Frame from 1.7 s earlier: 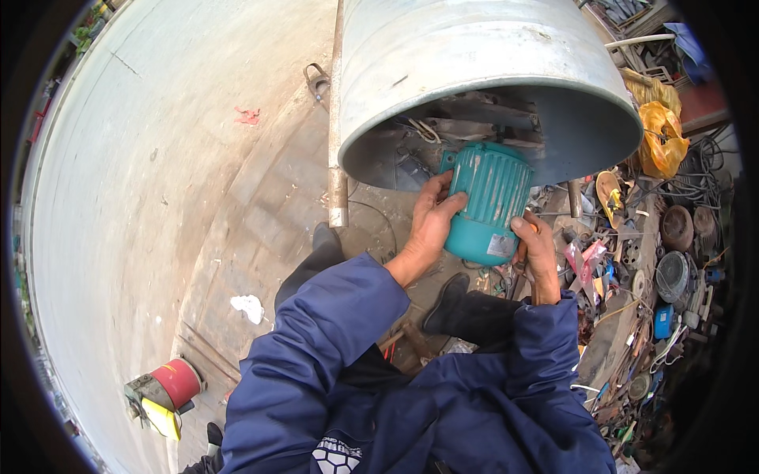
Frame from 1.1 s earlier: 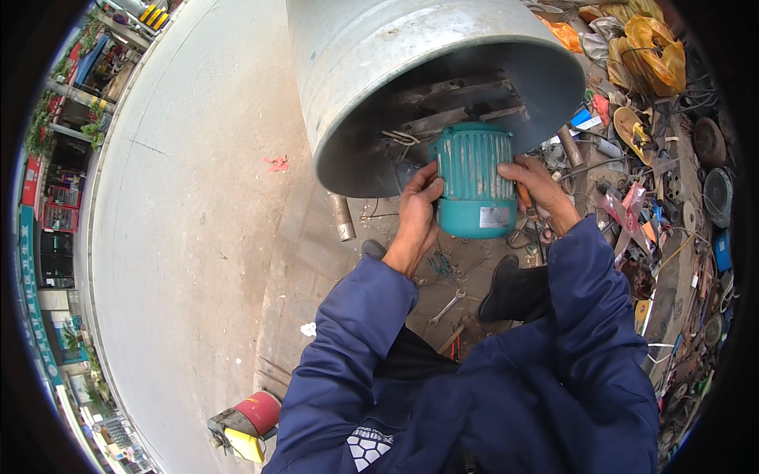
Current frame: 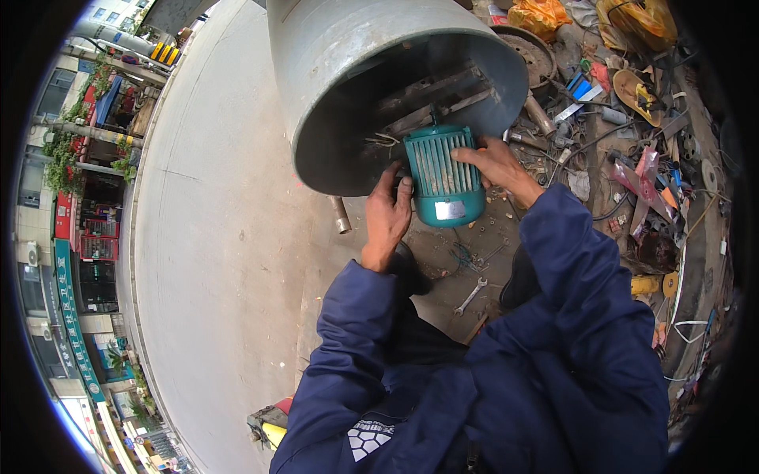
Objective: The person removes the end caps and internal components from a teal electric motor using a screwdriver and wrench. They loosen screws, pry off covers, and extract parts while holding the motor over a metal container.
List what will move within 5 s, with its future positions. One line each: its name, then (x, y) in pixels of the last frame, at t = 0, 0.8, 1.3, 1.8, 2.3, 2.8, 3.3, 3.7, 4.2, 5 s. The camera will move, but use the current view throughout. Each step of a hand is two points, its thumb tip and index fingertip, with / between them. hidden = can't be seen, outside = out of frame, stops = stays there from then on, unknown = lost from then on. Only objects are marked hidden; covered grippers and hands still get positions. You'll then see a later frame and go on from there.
teal electric motor: (444, 174) (454, 165) (452, 165) (453, 164) (452, 164) (464, 158) (479, 155) (481, 161) (471, 163) (473, 161)
orange-handled screwdriver: hidden (543, 201) (449, 234) (433, 229) (413, 236) (472, 212) (469, 222) (473, 255) (484, 254) (455, 262)
left hand: (422, 188)/(396, 163) (481, 213)/(420, 161) (487, 208)/(425, 165) (489, 208)/(424, 164) (489, 208)/(419, 172) (500, 200)/(440, 187) (446, 187)/(464, 176) (449, 191)/(462, 167) stops
right hand: (455, 153)/(465, 154) (598, 154)/(590, 185) (480, 202)/(485, 227) (452, 201)/(464, 221) (426, 247)/(456, 252) (475, 224)/(503, 203) (467, 243)/(489, 210) (467, 287)/(492, 253) (476, 286)/(501, 247) (450, 281)/(462, 241)

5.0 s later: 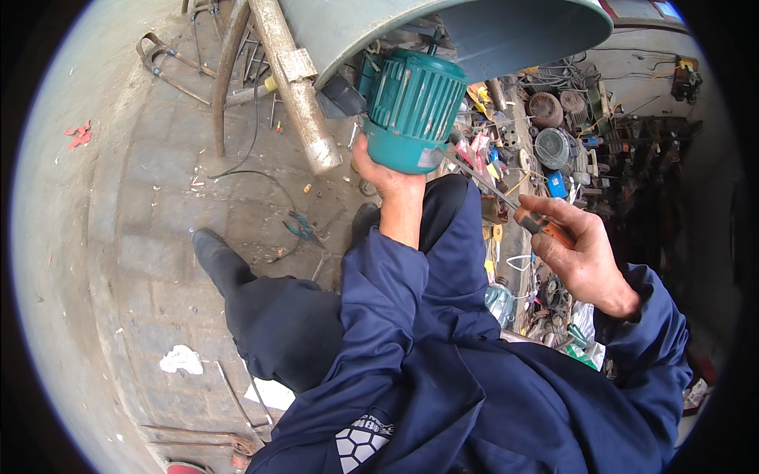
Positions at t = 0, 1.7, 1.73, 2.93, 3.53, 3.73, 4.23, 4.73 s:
orange-handled screwdriver: (518, 212) (521, 215) (520, 216) (516, 220) (516, 215) (514, 219) (522, 207) (539, 213)
left hand: (358, 136)/(384, 107) (359, 132)/(386, 105) (359, 132)/(386, 105) (357, 133)/(383, 106) (356, 134)/(384, 104) (353, 134)/(381, 102) (351, 134)/(379, 103) (344, 131)/(379, 95)
right hand: (534, 231)/(517, 191) (543, 238)/(523, 209) (544, 239)/(524, 210) (531, 240)/(521, 213) (527, 238)/(521, 207) (525, 252)/(516, 212) (552, 233)/(548, 207) (541, 238)/(569, 226)

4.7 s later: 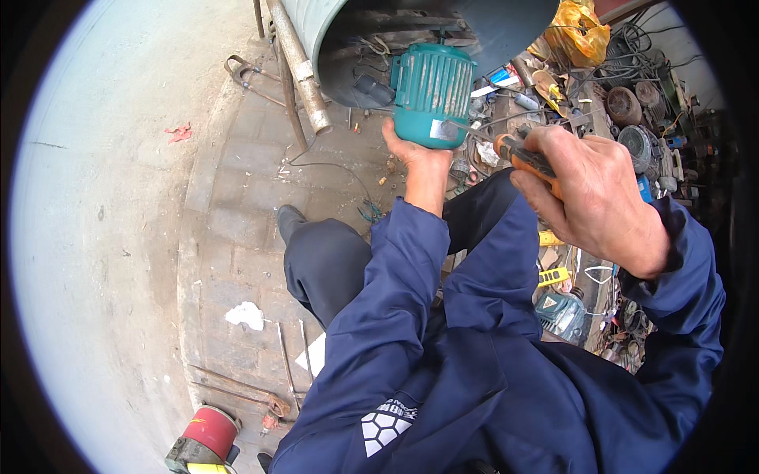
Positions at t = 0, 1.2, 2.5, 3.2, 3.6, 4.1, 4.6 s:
orange-handled screwdriver: (504, 146) (519, 147) (537, 141) (523, 131) (552, 129) hidden hidden
right hand: (521, 177)/(542, 156) (534, 160)/(543, 141) (546, 143)/(541, 114) (548, 135)/(547, 143) (566, 101)/(566, 97) (446, 117)/(459, 116) (444, 118)/(455, 117)

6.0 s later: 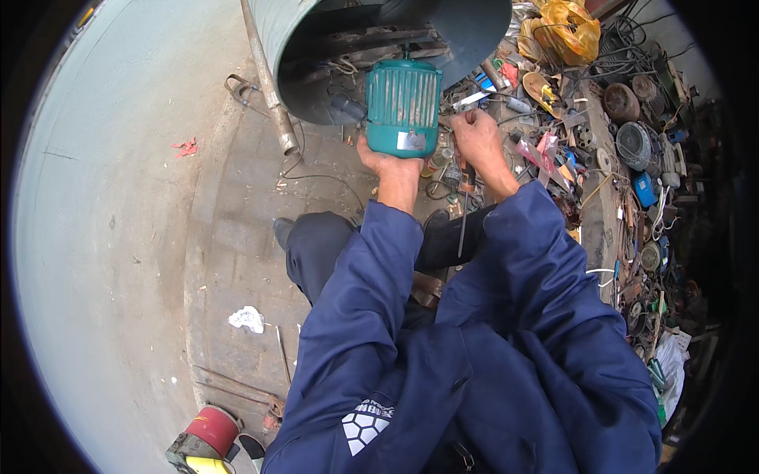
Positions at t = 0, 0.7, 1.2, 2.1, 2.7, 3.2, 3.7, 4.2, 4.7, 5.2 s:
teal electric motor: (403, 107) (382, 116) (368, 121) (387, 115) (388, 117) (397, 114) (383, 86) (383, 101) (398, 95) (398, 102)
orange-handled screwdriver: (467, 192) (389, 265) (380, 273) (448, 161) (442, 156) (456, 115) (507, 95) (469, 111) (448, 120) (441, 129)
left hand: (360, 136)/(385, 106) (351, 139)/(379, 116) (349, 142)/(377, 127) (347, 134)/(359, 118) (406, 114)/(355, 99) (402, 99)/(371, 93) (317, 72)/(357, 66) (341, 96)/(359, 76) (389, 113)/(364, 71) (396, 144)/(361, 76)
right hand: (453, 120)/(457, 127) (392, 233)/(394, 237) (387, 245)/(388, 248) (423, 103)/(411, 117) (421, 106)/(412, 118) (426, 103)/(425, 100) (505, 44)/(489, 40) (425, 86)/(419, 94) (434, 84)/(433, 105) (431, 91)/(425, 99)

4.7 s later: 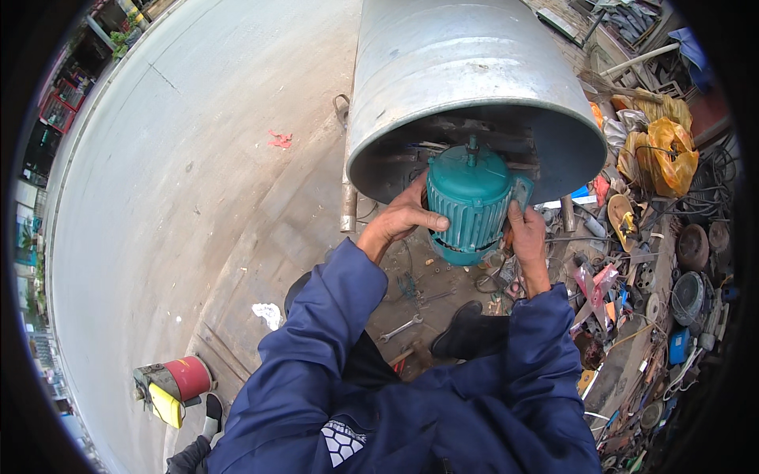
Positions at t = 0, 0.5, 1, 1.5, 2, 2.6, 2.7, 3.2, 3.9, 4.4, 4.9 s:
teal electric motor: (471, 203) (469, 207) (452, 199) (442, 197) (441, 201) (448, 202) (449, 204) (450, 203) stops
orange-handled screwdriver: (509, 241) (499, 246) hidden hidden hidden hidden (523, 232) (560, 209) (575, 190) (572, 220) (561, 283)
left hand: (448, 229)/(449, 165) (447, 251)/(444, 169) (447, 245)/(407, 164) (442, 222)/(404, 161) (440, 225)/(428, 190) (445, 222)/(431, 192) (447, 223)/(430, 191) (444, 220)/(428, 190) (446, 224)/(425, 194) (452, 220)/(424, 188) (462, 223)/(411, 181)
right hand: (509, 202)/(502, 219) (505, 206)/(498, 210) (490, 203)/(492, 197) (478, 199)/(484, 188) (470, 202)/(478, 188) (485, 210)/(495, 184) (513, 220)/(520, 190) (603, 199)/(606, 190) (591, 189)/(589, 182) (581, 236)/(593, 220) (577, 308)/(579, 285)

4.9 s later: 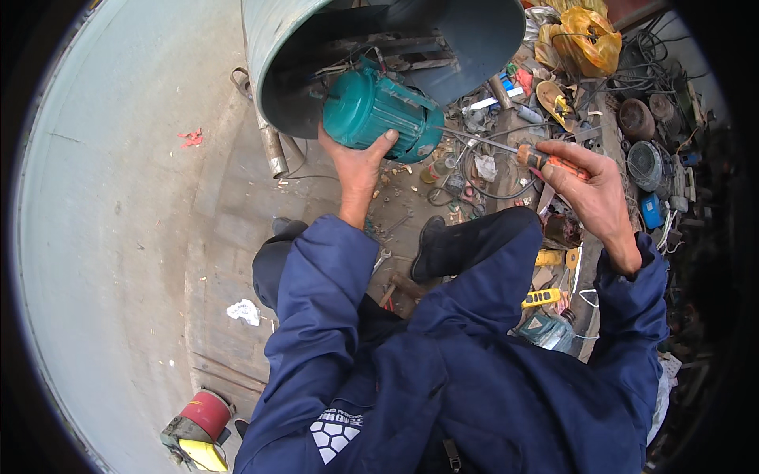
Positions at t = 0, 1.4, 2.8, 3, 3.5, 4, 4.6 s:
orange-handled screwdriver: (522, 153) (517, 146) (510, 169) (511, 167) (510, 167) (499, 162) (506, 152)
left hand: (396, 131)/(330, 111) (394, 128)/(332, 111) (387, 121)/(325, 120) (383, 121)/(326, 118) (379, 119)/(328, 114) (371, 116)/(335, 109) (371, 116)/(324, 111)
right hand: (548, 172)/(540, 152) (544, 165)/(533, 142) (541, 196)/(519, 161) (538, 193)/(513, 156) (535, 198)/(514, 159) (522, 187)/(502, 146) (529, 151)/(517, 151)

